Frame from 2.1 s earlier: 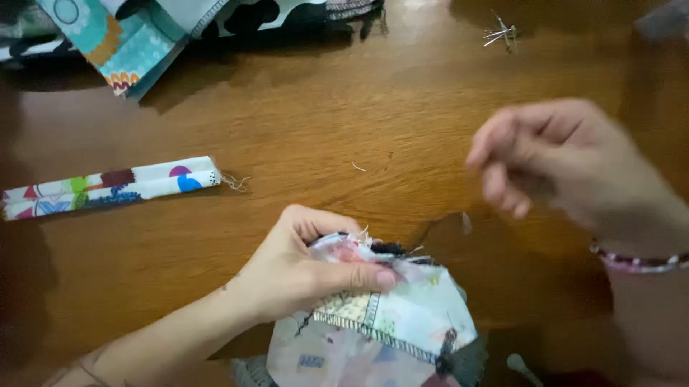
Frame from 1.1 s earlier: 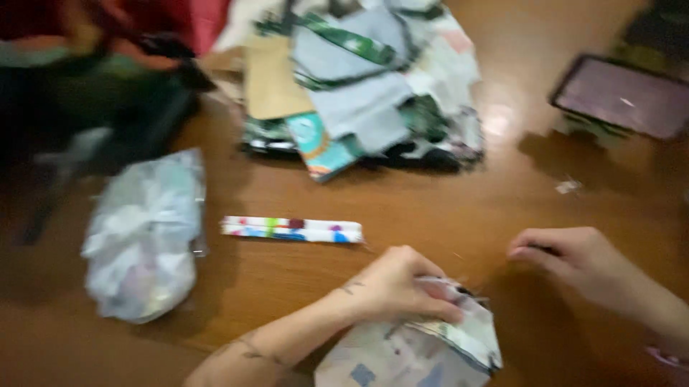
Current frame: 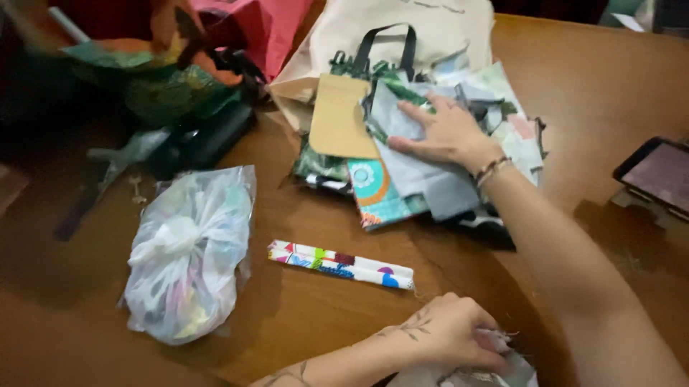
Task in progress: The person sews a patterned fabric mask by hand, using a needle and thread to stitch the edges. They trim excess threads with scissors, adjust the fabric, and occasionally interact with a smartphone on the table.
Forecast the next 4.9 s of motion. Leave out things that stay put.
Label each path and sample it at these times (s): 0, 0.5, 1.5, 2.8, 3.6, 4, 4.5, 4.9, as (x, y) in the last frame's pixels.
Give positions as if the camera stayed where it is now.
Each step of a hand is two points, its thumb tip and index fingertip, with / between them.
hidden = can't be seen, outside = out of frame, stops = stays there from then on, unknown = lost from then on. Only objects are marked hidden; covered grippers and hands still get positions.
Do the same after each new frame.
pale patterned fabric mask: (484, 371) (478, 373) (504, 349) (465, 378) outside outside outside (438, 377)
silver scissors: hidden hidden hidden hidden (394, 150) (425, 149) (490, 147) (620, 317)
bunch of grey and green fabric pieces: (441, 145) (451, 155) (507, 178) (471, 160) (464, 104) (507, 129) (502, 203) (502, 203)
tan cardboard template: (342, 116) (342, 116) (385, 209) (338, 138) (404, 52) (380, 82) (384, 109) (384, 109)
teal and orange fabric piece: (377, 193) (377, 193) (435, 253) (407, 230) hidden hidden (436, 183) (436, 183)
green leaf-print fabric: (323, 170) (323, 170) (369, 182) (382, 189) stops
left hand: (502, 369)/(493, 357) (512, 368)/(498, 353) (502, 360)/(492, 350) (497, 357)/(491, 348) (501, 368)/(484, 350) (509, 364)/(507, 337) (514, 367)/(500, 345) (497, 322)/(497, 303)
right hand: (387, 140)/(397, 102) (409, 196)/(409, 139) (405, 160)/(406, 157) (370, 229)/(348, 159) (479, 96)/(445, 95) (392, 143)/(395, 144) (491, 161)/(474, 174) (639, 361)/(604, 295)

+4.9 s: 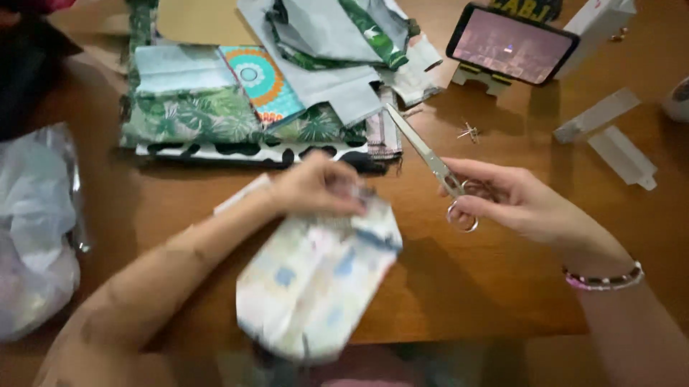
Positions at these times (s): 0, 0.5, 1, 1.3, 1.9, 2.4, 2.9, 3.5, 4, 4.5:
pale patterned fabric mask: (318, 277) (345, 296) (358, 265) (337, 242) (331, 250) (327, 249) (325, 255) (334, 259) (344, 271) (341, 274)
silver scissors: (441, 174) (402, 178) (408, 237) (438, 251) (418, 273) (423, 274) (422, 265) (407, 265) (402, 274) (404, 268)
left hand: (360, 213)/(360, 197) (384, 242)/(374, 242) (374, 242)/(365, 246) (353, 226)/(358, 226) (354, 237)/(357, 241) (352, 233)/(357, 230) (352, 230)/(356, 232) (361, 243)/(362, 237) (367, 252)/(361, 250) (367, 249)/(367, 248)
right hand: (461, 206)/(437, 161) (419, 210)/(404, 181) (425, 261)/(444, 242) (468, 292)/(480, 251) (430, 283)/(467, 258) (457, 299)/(474, 265) (450, 306)/(473, 256) (428, 309)/(458, 261) (434, 330)/(464, 263) (427, 305)/(456, 264)

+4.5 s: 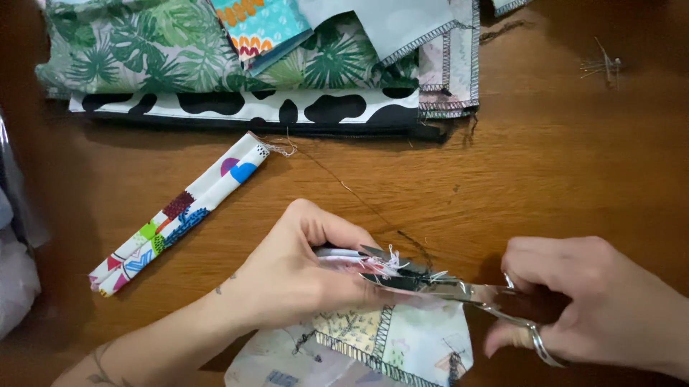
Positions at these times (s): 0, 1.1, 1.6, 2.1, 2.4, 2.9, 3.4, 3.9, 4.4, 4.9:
pale patterned fabric mask: (361, 339) (375, 359) (371, 352) (371, 358) (372, 349) (365, 357) (369, 366) (374, 356) (375, 381) outside
silver scissors: (458, 291) (446, 304) (443, 294) (454, 299) (454, 283) (445, 302) (449, 296) (505, 131) outside (458, 58)
left hand: (406, 302)/(405, 288) (414, 328)/(413, 308) (413, 319)/(401, 309) (420, 325)/(413, 313) (397, 308)/(404, 280) (407, 328)/(412, 308) (417, 330)/(419, 317) (420, 293)/(419, 277) (431, 297)/(438, 269) (430, 318)/(381, 236)
right hand: (487, 352)/(544, 301) (479, 376)/(541, 310) (474, 367)/(531, 311) (479, 369)/(537, 306) (484, 363)/(561, 295) (482, 369)/(541, 307) (472, 357)/(543, 312) (524, 212)/(556, 205) (390, 21)/(386, 7) (440, 339)/(412, 294)

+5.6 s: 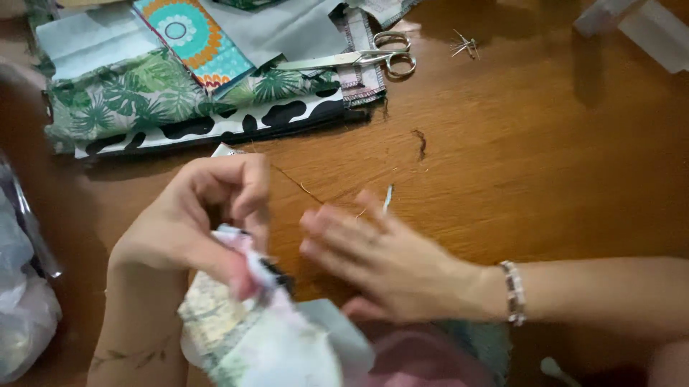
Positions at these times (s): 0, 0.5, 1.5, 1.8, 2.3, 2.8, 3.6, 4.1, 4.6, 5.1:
pale patterned fabric mask: (264, 328) (254, 331) (338, 263) (357, 268) (368, 260) (364, 255) (366, 249) (364, 254) (360, 258) (366, 260)
thread and fabric trimmings: (386, 200) hidden hidden outside stops
left hand: (243, 294)/(236, 218) (217, 288)/(225, 208) (331, 208)/(302, 187) (349, 197)/(326, 182) (358, 205)/(337, 189) (355, 202)/(333, 187) (355, 202)/(333, 189) (356, 204)/(335, 187) (352, 199)/(331, 186) (366, 214)/(360, 205)
right hand: (344, 316)/(305, 248) (303, 239)/(303, 148) (675, 100)/outside (508, 20)/outside (484, 0)/outside outside outside outside outside (433, 116)/(429, 110)

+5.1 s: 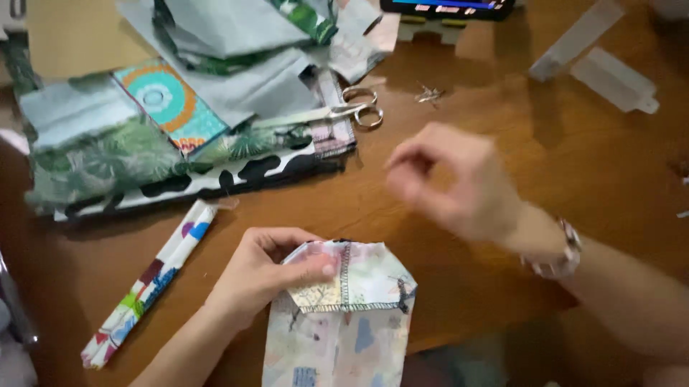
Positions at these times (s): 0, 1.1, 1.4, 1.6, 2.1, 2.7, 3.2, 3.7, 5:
pale patterned fabric mask: (339, 317) (343, 262) (333, 246) (345, 263) (348, 277) (341, 283) (344, 287) (349, 286) (236, 301)
left hand: (337, 270)/(332, 259) (311, 247)/(314, 278) (305, 250)/(309, 281) (309, 256)/(309, 279) (329, 272)/(313, 281) (340, 291)/(316, 280) (339, 289)/(317, 280) (336, 263)/(346, 261) (243, 249)/(244, 232)
right hand: (393, 175)/(390, 170) (370, 273)/(372, 260) (386, 283)/(381, 263) (383, 276)/(373, 275) (378, 272)/(381, 277) (380, 255)/(362, 254) (373, 267)/(363, 223) (371, 266)/(365, 256) (363, 133)/(353, 121)

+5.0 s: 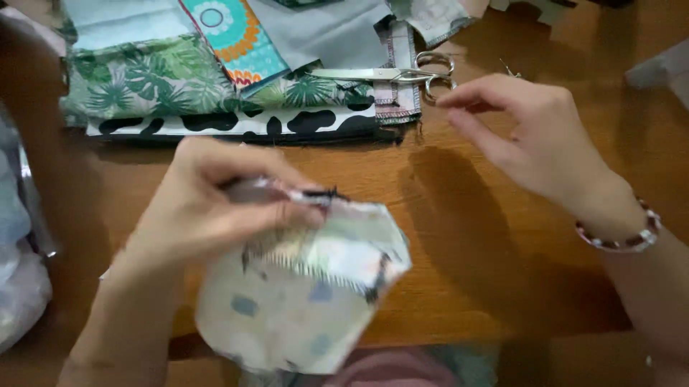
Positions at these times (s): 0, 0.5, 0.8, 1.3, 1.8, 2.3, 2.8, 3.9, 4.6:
pale patterned fabric mask: (301, 279) (322, 279) (333, 289) (330, 295) (327, 272) (325, 268) (330, 280) (351, 298) (343, 290)
silver scissors: (396, 75) (403, 74) (399, 72) (428, 123) (434, 227) (436, 233) (429, 244) (438, 257) (433, 251)
left hand: (316, 225)/(318, 205) (376, 215)/(372, 209) (384, 233)/(371, 224) (379, 246)/(383, 229) (367, 226)/(376, 208) (369, 229)/(376, 215) (371, 240)/(375, 232) (401, 260)/(401, 246) (389, 246)/(391, 236)
right hand: (449, 119)/(441, 102) (441, 95)/(433, 61) (444, 69)/(434, 59) (446, 168)/(494, 131) (442, 268)/(493, 216) (447, 276)/(492, 225) (447, 298)/(484, 236) (443, 320)/(496, 245) (434, 287)/(494, 248)

